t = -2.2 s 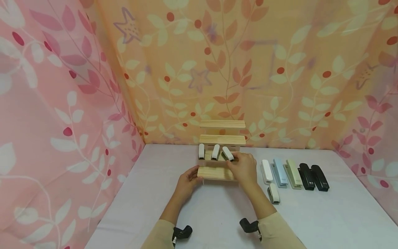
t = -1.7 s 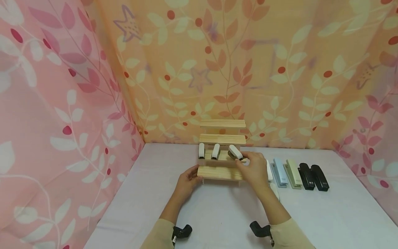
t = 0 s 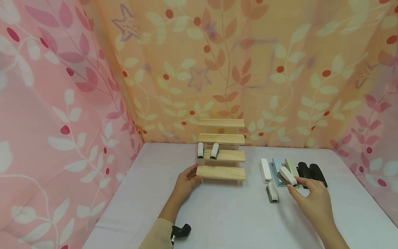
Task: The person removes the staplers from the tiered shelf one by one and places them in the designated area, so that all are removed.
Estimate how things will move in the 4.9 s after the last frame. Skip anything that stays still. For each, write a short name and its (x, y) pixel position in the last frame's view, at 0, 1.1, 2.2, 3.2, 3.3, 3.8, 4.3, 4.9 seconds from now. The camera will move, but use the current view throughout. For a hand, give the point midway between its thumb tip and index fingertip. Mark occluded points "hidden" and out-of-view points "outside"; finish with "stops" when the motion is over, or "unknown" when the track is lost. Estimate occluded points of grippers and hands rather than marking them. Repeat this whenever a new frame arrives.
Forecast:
small white stapler: (287, 176) (289, 191) (287, 193) stops
right hand: (292, 184) (292, 197) (289, 203) (287, 190) (284, 187) (263, 170) (238, 162) (219, 155)

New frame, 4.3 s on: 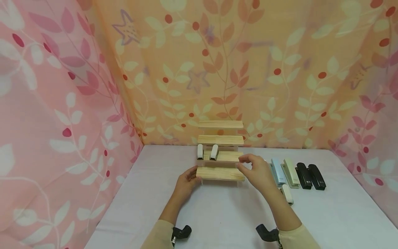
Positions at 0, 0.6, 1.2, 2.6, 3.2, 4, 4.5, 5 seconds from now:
small white stapler: (214, 152) (214, 152) (214, 152) (229, 152) (260, 161) (292, 178) (305, 183) (304, 189)
right hand: (237, 162) (218, 156) (212, 155) (232, 155) (264, 166) (297, 184) (309, 190) (308, 194)

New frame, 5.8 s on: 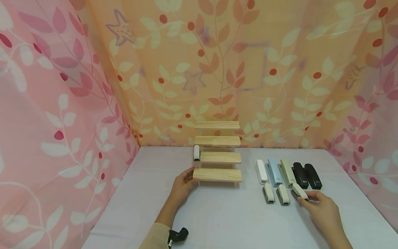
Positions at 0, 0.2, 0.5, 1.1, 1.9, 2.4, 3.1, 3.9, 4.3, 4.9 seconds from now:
right hand: (302, 197) (301, 199) (301, 201) (300, 199) (283, 176) (252, 165) (218, 161) (197, 155) stops

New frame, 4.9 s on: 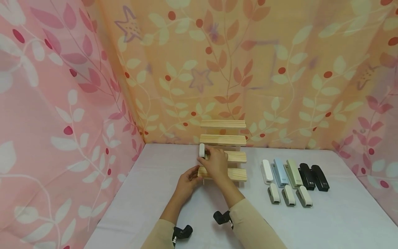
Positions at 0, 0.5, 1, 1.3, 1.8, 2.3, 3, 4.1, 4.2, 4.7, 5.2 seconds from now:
small white stapler: (202, 151) (202, 151) (203, 152) (204, 151) (213, 152) (229, 154) (254, 161) (299, 171) (303, 173) (317, 180) (322, 187)
right hand: (200, 154) (200, 154) (205, 155) (206, 154) (215, 157) (233, 158) (259, 166) (306, 178) (310, 179) (323, 187) (330, 194)

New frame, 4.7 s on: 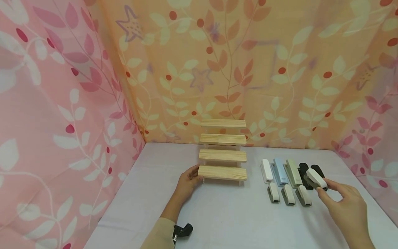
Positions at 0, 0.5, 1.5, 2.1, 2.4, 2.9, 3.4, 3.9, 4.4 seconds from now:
small white stapler: (316, 179) (322, 186) (321, 195) (319, 196) stops
right hand: (322, 186) (329, 193) (327, 199) (325, 203) stops

